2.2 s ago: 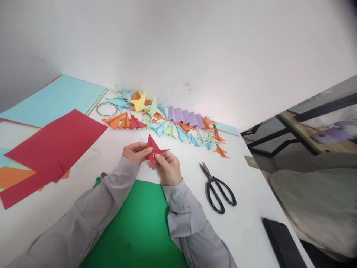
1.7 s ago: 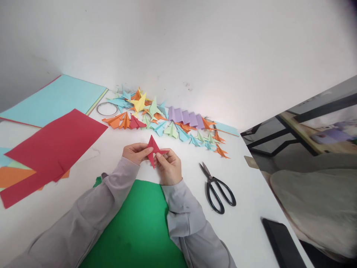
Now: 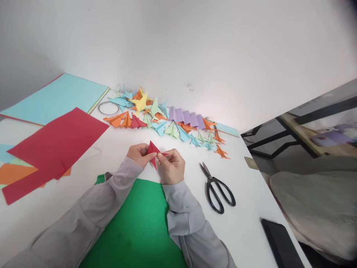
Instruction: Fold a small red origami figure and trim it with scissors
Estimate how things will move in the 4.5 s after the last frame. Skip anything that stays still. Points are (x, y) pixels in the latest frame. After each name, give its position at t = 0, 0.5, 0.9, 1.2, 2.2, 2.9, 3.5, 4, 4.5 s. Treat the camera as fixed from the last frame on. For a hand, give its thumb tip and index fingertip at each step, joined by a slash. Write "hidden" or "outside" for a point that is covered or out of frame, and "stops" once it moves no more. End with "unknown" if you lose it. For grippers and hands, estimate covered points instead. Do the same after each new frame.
small red origami figure: (153, 152) (153, 152) (160, 147) (160, 154) (164, 157) (159, 158) stops
left hand: (158, 153)/(155, 153) (159, 153)/(154, 150) (157, 150)/(151, 140) (156, 149)/(157, 147) (159, 158)/(160, 155) (161, 153)/(152, 153) (159, 152)/(151, 153) (159, 151)/(151, 153) (158, 154)/(153, 156)
right hand: (158, 153)/(163, 157) (158, 154)/(163, 147) (162, 150)/(165, 150) (159, 151)/(160, 152) (161, 154)/(165, 150) (156, 157)/(161, 153) stops

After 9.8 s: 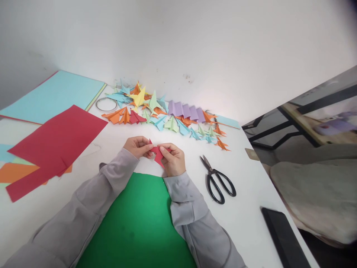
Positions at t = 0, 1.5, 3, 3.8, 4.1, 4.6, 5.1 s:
small red origami figure: (157, 153) (160, 153) (157, 140) stops
right hand: (160, 147)/(159, 147) (154, 152)/(156, 145) (157, 143)/(158, 151) (156, 143)/(158, 151) (156, 144)/(158, 152) (159, 143)/(158, 151) (155, 145)/(157, 150)

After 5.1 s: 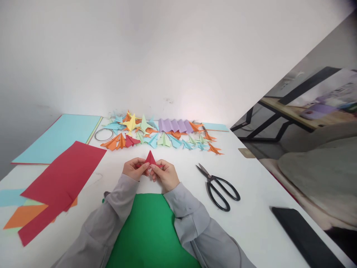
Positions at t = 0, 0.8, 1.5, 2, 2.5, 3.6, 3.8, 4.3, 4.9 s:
left hand: (152, 163)/(148, 163) (150, 164)/(150, 156) (152, 166)/(150, 161) (153, 165)/(150, 161) stops

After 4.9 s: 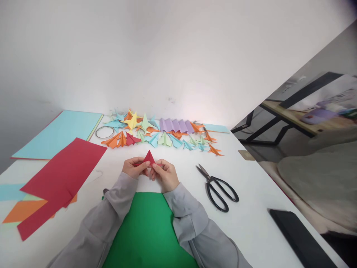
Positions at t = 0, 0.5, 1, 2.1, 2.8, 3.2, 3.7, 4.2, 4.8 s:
right hand: (152, 163)/(153, 167) (154, 163)/(154, 159) (153, 163)/(153, 160) (153, 165)/(151, 159) (147, 171)/(149, 169) (149, 169)/(150, 169) (153, 165)/(153, 162) (153, 165)/(154, 162) (152, 167)/(153, 165)

